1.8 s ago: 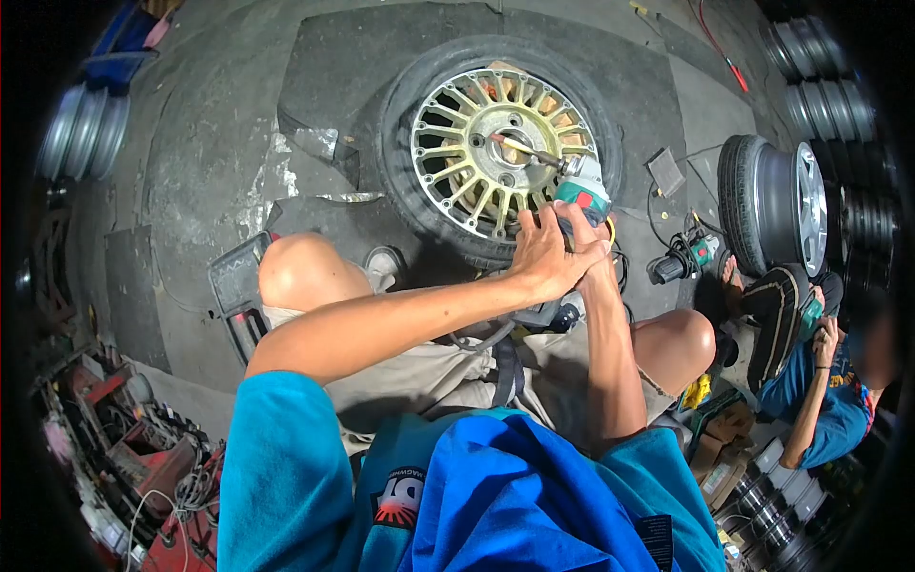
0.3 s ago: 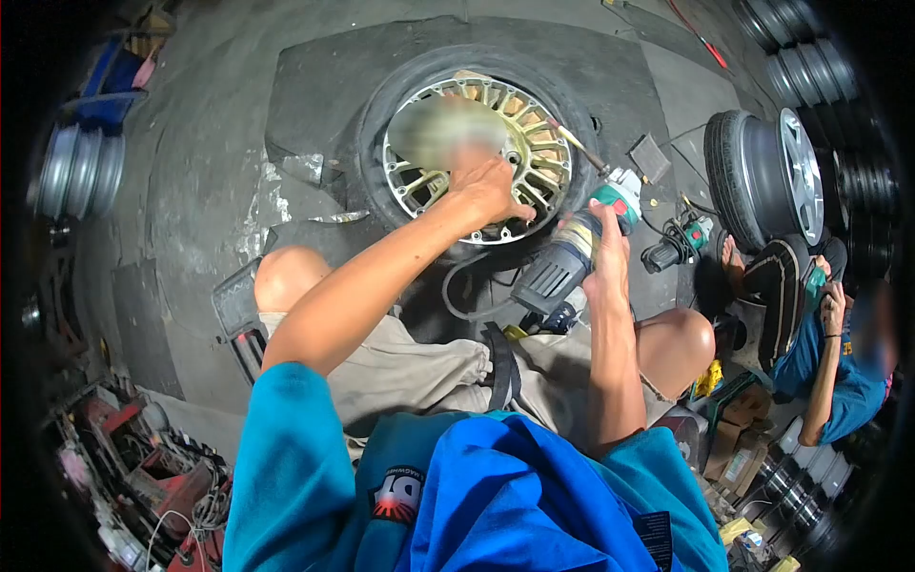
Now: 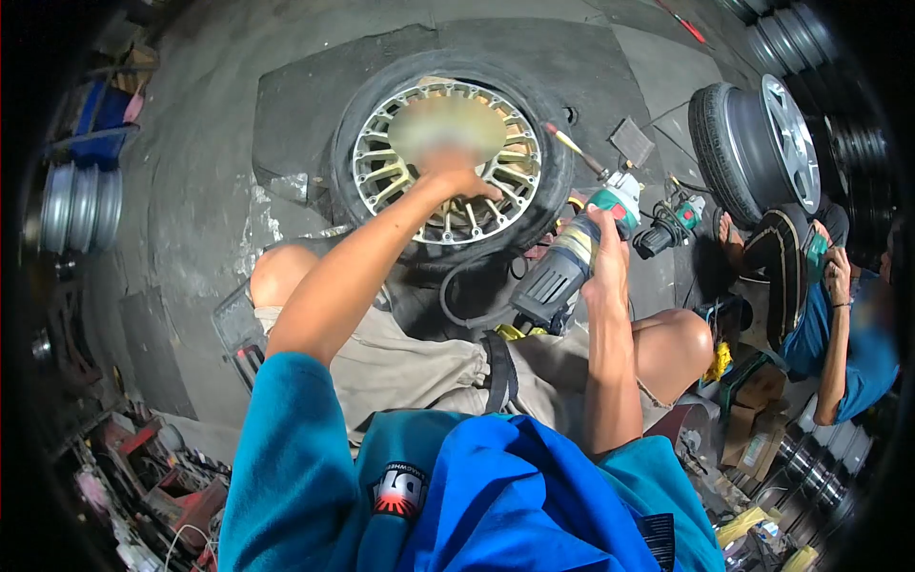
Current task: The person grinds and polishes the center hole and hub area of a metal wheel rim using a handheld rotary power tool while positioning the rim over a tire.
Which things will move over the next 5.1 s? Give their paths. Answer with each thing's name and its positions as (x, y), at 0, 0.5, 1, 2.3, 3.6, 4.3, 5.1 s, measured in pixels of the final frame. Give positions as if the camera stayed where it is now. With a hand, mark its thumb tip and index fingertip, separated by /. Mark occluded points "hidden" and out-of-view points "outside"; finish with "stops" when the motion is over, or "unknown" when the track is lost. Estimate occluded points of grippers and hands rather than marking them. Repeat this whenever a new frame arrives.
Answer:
green and black angle grinder: (579, 243) (573, 245) (520, 206) (516, 202) (512, 203) (537, 242) (541, 244)
left hand: (499, 203)/(460, 165) (456, 193)/(461, 157) (516, 178)/(518, 198) (547, 190)/(503, 186) (541, 188)/(502, 184) (570, 239)/(536, 223) (575, 234)/(539, 223)
right hand: (590, 208)/(586, 205) (586, 206)/(581, 209) (518, 170)/(519, 172) (510, 170)/(509, 179) (503, 167)/(504, 178) (531, 207)/(528, 216) (537, 208)/(535, 215)

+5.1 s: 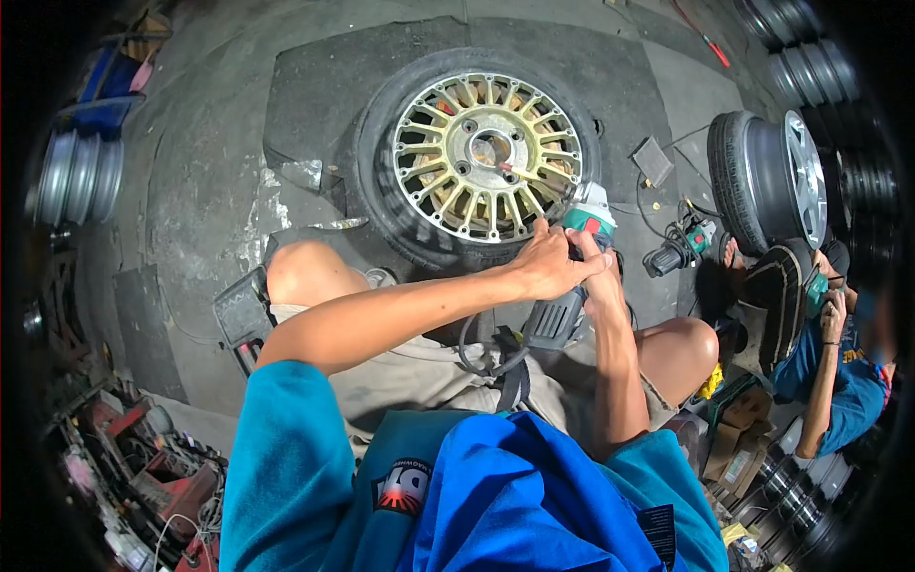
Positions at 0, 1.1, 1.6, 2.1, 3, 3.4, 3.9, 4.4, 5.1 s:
green and black angle grinder: (572, 266) (578, 253) (577, 260) (592, 243) (584, 243) (554, 216) stops
left hand: (609, 263)/(569, 243) (617, 253)/(569, 230) (615, 259)/(569, 239) (582, 215)/(535, 184) (510, 191)/(526, 168) (584, 201)/(549, 205) (584, 200)/(534, 197) stops
right hand: (573, 232)/(567, 235) (581, 218)/(569, 222) (579, 225)/(567, 228) (605, 212)/(594, 214) (600, 207)/(590, 208) (557, 179)/(559, 183) (549, 179)/(542, 185) stops

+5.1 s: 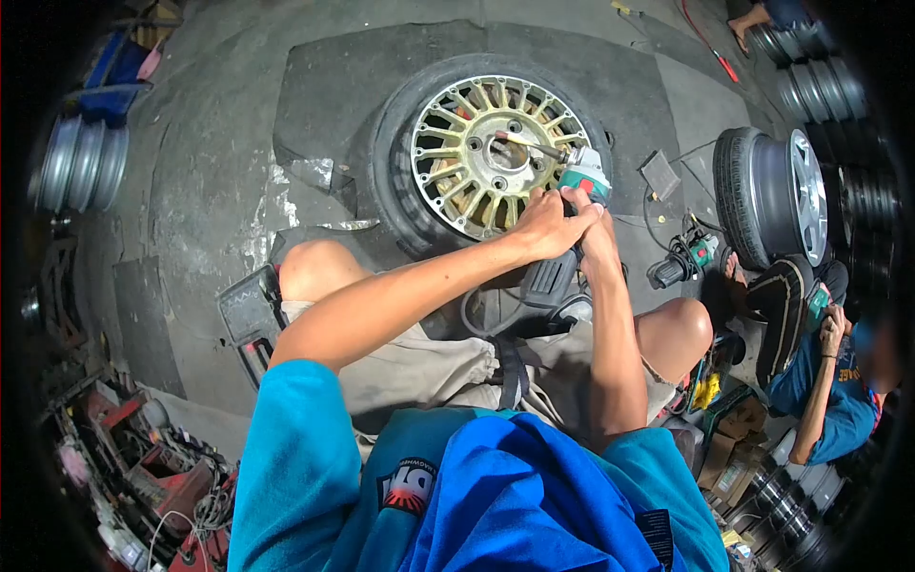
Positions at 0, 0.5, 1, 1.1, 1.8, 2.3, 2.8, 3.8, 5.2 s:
green and black angle grinder: (566, 226) (570, 229) (565, 229) (564, 231) (580, 241) (624, 256) (613, 256) (569, 226) (568, 228)
left hand: (601, 213)/(552, 202) (605, 217)/(561, 202) (599, 217)/(555, 201) (595, 216)/(555, 199) (604, 217)/(567, 213) (546, 214)/(519, 164) (498, 195)/(519, 171) (578, 240)/(552, 204) (575, 239)/(552, 200)
right hand: (568, 190)/(557, 196) (575, 191)/(565, 195) (570, 191)/(565, 200) (565, 193)/(561, 204) (593, 203)/(583, 206) (643, 222)/(631, 224) (630, 221)/(623, 222) (573, 192)/(561, 197) (569, 193)/(561, 198)

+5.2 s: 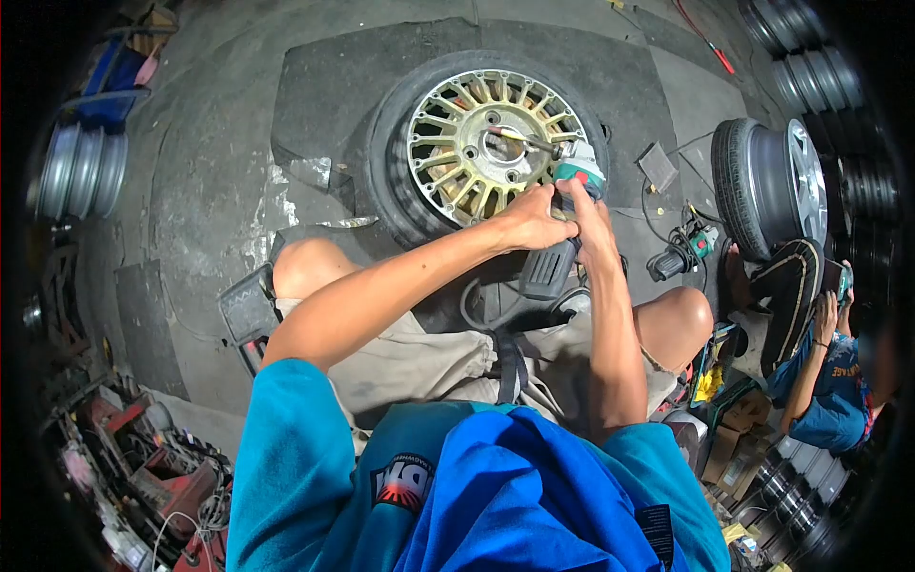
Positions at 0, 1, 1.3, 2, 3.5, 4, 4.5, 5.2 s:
green and black angle grinder: (563, 219) (564, 228) (563, 228) (572, 227) (554, 247) (558, 256) (633, 288) (652, 299)
left hand: (570, 230)/(547, 192) (574, 239)/(545, 201) (574, 238)/(547, 199) (581, 236)/(562, 200) (554, 252)/(540, 211) (563, 261)/(548, 221) (638, 311)/(643, 256) unknown
right hand: (564, 184)/(556, 190) (562, 191)/(553, 199) (564, 191)/(556, 198) (578, 191)/(568, 199) (556, 214)/(546, 220) (568, 224)/(555, 226) (654, 264)/(636, 253) (681, 275)/(662, 269)

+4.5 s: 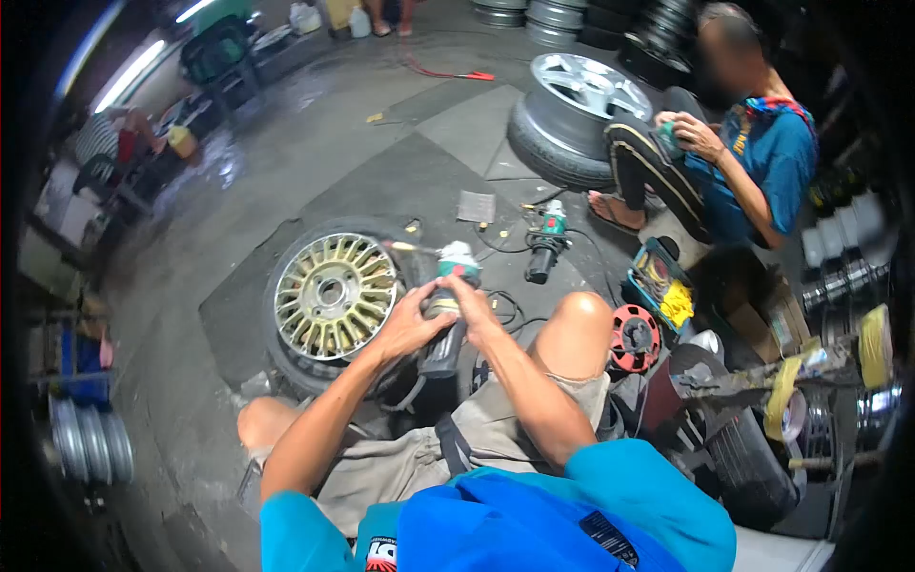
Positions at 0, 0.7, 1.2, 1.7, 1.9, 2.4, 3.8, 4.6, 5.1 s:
green and black angle grinder: (448, 307) (463, 302) (449, 308) (445, 312) (451, 310) (452, 309) (415, 329) (415, 342) (413, 345)
gold multi-spoke wheel rim face: (335, 295) (335, 295) (335, 295) (335, 295) (336, 296) (330, 282) (316, 279) stops
left hand: (452, 319)/(436, 282) (77, 482)/(88, 494) (207, 331)/(207, 330) (272, 330)/(265, 330) (281, 314)/(280, 319) (276, 284)/(276, 286) (284, 237)/(289, 219) stops
right hand: (444, 279)/(439, 284) (456, 268)/(451, 277) (445, 280)/(445, 284) (437, 292)/(439, 283) (444, 289)/(446, 282) (445, 286)/(448, 275) (397, 321)/(435, 289) (400, 333)/(430, 302) (398, 334)/(428, 307)

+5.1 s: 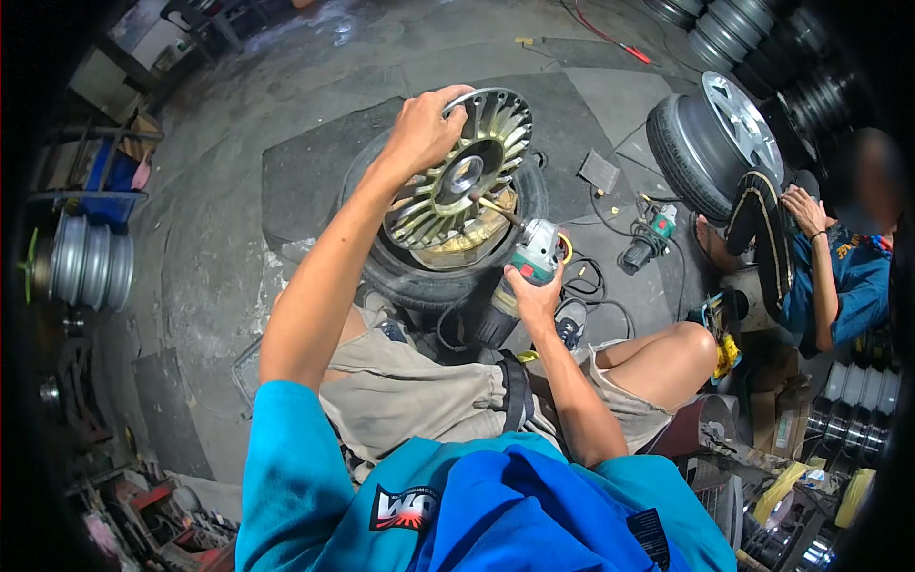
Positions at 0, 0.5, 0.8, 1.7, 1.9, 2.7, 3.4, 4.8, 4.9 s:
green and black angle grinder: (519, 282) (516, 283) (510, 288) (504, 296) (502, 295) (511, 293) (502, 300) (526, 272) (523, 279)
right hand: (511, 265)/(549, 250) (507, 267)/(544, 252) (503, 272)/(533, 260) (496, 278)/(516, 267) (495, 279)/(516, 267) (508, 273)/(522, 266) (497, 284)/(498, 278) (520, 253)/(552, 242) (517, 258)/(548, 247)

